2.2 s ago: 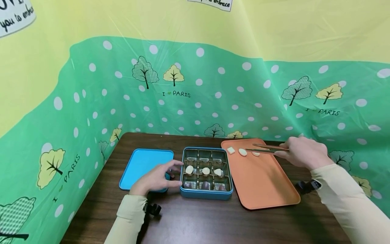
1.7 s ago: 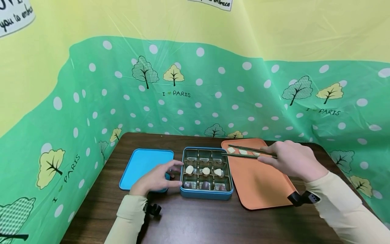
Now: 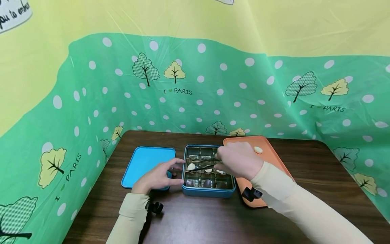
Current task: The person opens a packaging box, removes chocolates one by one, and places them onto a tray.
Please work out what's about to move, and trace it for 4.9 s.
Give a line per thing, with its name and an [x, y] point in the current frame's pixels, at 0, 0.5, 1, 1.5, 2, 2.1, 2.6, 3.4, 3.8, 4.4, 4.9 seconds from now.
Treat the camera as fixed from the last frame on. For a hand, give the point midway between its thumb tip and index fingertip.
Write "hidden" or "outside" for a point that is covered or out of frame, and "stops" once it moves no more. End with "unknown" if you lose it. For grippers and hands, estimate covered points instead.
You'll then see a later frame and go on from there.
metal tongs: [211, 163] [207, 164] [206, 164] [207, 165] [212, 163] [214, 164] [220, 165] [239, 157] [256, 154] [266, 161] [263, 166]
round ridged white chocolate: [191, 167] [191, 167] [191, 167] [191, 167] [192, 167] [192, 166] [193, 166] [209, 154] [226, 149] [238, 155] [237, 162]
right hand: [226, 170] [221, 169] [221, 168] [221, 169] [228, 172] [229, 172] [231, 171] [250, 160] [268, 157] [279, 166] [276, 170]

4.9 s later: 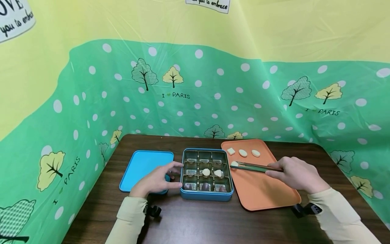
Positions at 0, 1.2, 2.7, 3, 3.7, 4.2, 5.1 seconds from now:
metal tongs: [260, 168] [251, 165] [224, 168] [223, 168] [219, 168] [220, 169] [225, 169]
right hand: [272, 173] [266, 169] [241, 175] [239, 171] [234, 172] [235, 173] [242, 178]

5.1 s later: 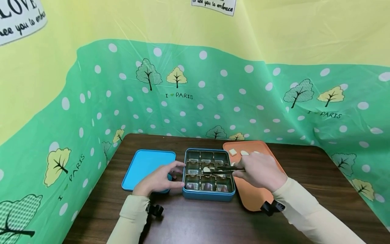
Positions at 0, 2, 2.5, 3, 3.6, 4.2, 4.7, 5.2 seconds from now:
metal tongs: [227, 169] [273, 166] [273, 168] [272, 169] [273, 170] [260, 167] [247, 170] [242, 171]
round white chocolate: [207, 169] [247, 161] [249, 165] stops
right hand: [244, 178] [285, 171] [285, 175] [284, 175] [287, 174] [273, 172] [264, 178] [258, 180]

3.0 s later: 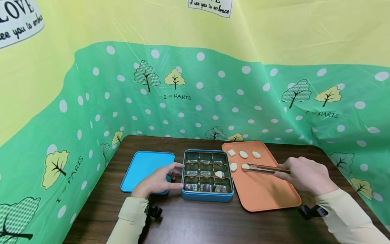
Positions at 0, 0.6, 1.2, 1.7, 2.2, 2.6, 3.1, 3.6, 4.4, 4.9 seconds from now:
metal tongs: [270, 169] [271, 170] [258, 167] [245, 170] [240, 172] [236, 171] [234, 171] [236, 172] [240, 173] [242, 174]
right hand: [282, 175] [285, 174] [271, 172] [262, 178] [256, 180] [250, 180] [250, 180] [249, 180] [258, 183] [260, 183]

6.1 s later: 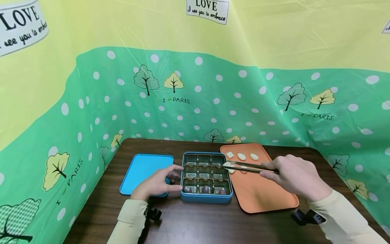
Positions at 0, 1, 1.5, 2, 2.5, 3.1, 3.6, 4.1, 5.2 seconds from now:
metal tongs: [254, 168] [278, 170] [280, 171] [279, 171] [277, 170] [268, 167] [251, 167] [237, 170] [209, 180]
heart-shaped white chocolate: [227, 164] [255, 167] stops
right hand: [267, 173] [291, 174] [294, 175] [292, 176] [291, 173] [282, 172] [265, 172] [249, 174] [227, 187]

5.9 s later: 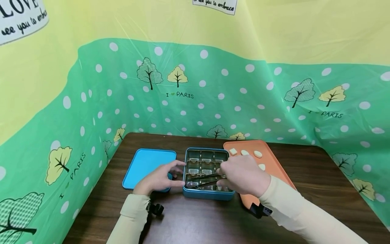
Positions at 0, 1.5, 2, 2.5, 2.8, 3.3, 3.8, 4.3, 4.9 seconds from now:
metal tongs: [210, 180] [211, 179] [216, 178] [226, 174] [236, 171] [263, 169] [270, 178] [267, 182] [268, 182]
dark chocolate: [191, 184] [193, 183] [196, 180] [201, 173] [208, 169] [231, 165] [240, 174] [240, 178] [244, 183]
right hand: [227, 187] [228, 188] [234, 186] [245, 181] [249, 174] [278, 174] [287, 183] [283, 187] [286, 187]

